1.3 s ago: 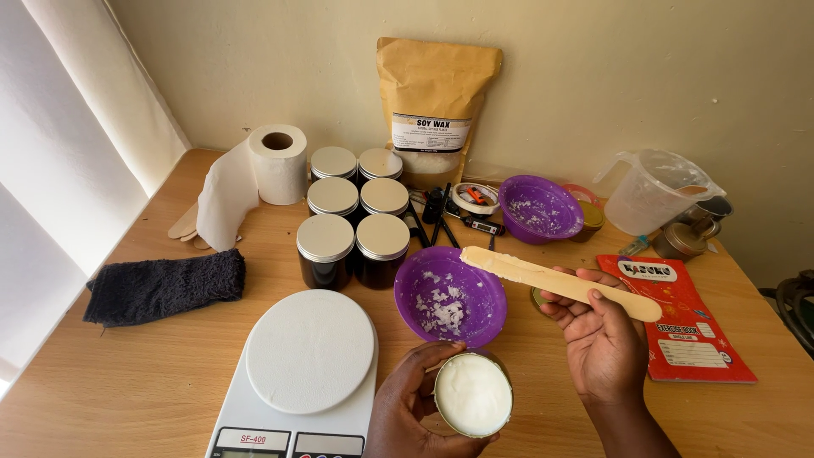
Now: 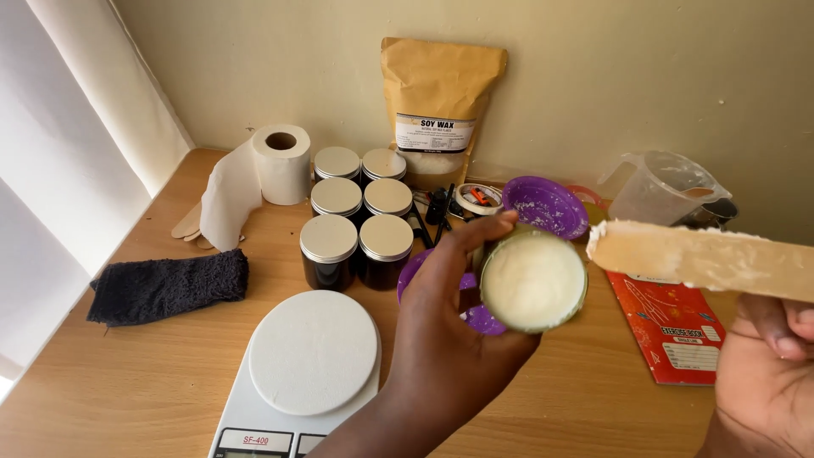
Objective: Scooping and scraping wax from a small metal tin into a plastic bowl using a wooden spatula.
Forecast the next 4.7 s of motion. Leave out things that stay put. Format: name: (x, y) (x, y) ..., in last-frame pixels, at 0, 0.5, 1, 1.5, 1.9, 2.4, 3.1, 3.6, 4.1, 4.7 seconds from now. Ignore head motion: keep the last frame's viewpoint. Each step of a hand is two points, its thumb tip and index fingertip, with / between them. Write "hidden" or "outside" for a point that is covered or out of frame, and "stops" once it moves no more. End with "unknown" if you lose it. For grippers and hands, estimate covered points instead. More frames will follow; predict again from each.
small metal tin of wax: (533, 281) (520, 307) (528, 308) (544, 327) (541, 324) (540, 325) (538, 325) (539, 327) (542, 329) (546, 336)
wooden spatula: (725, 261) (690, 295) (687, 291) (693, 331) (682, 329) (680, 329) (673, 320) (706, 327) (680, 342) (689, 342)
left hand: (537, 318)/(508, 225) (535, 348)/(506, 251) (545, 350)/(520, 245) (554, 370)/(539, 266) (563, 363)/(534, 260) (556, 365)/(527, 259) (570, 360)/(522, 255) (559, 364)/(522, 252) (574, 366)/(522, 258) (576, 373)/(521, 259)
right hand: (807, 325)/outside outside/(793, 260) outside/(794, 263) outside/(777, 315) outside/(759, 313) outside/(750, 316) outside/(782, 291) outside/(797, 308) outside/(771, 332) outside/(781, 332)

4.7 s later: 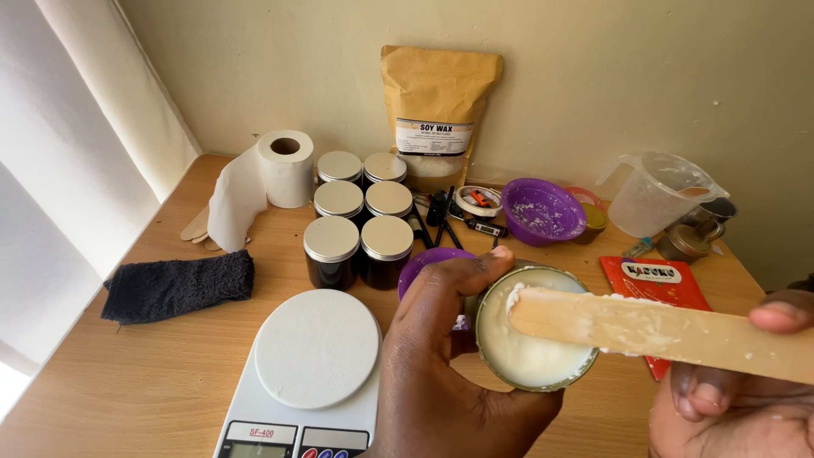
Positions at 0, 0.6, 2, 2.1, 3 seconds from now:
small metal tin of wax: (537, 328) (528, 326) (526, 328) (532, 333) (518, 320)
wooden spatula: (680, 336) (667, 337) (688, 320) (688, 328) (631, 303)
left hand: (566, 364)/(512, 255) (560, 355)/(504, 260) (558, 365)/(503, 258) (561, 372)/(508, 265) (541, 356)/(496, 265)
right hand: outside/(770, 325) outside/(765, 334) (808, 308)/(794, 289) (811, 328)/(800, 295) (726, 272)/(690, 272)

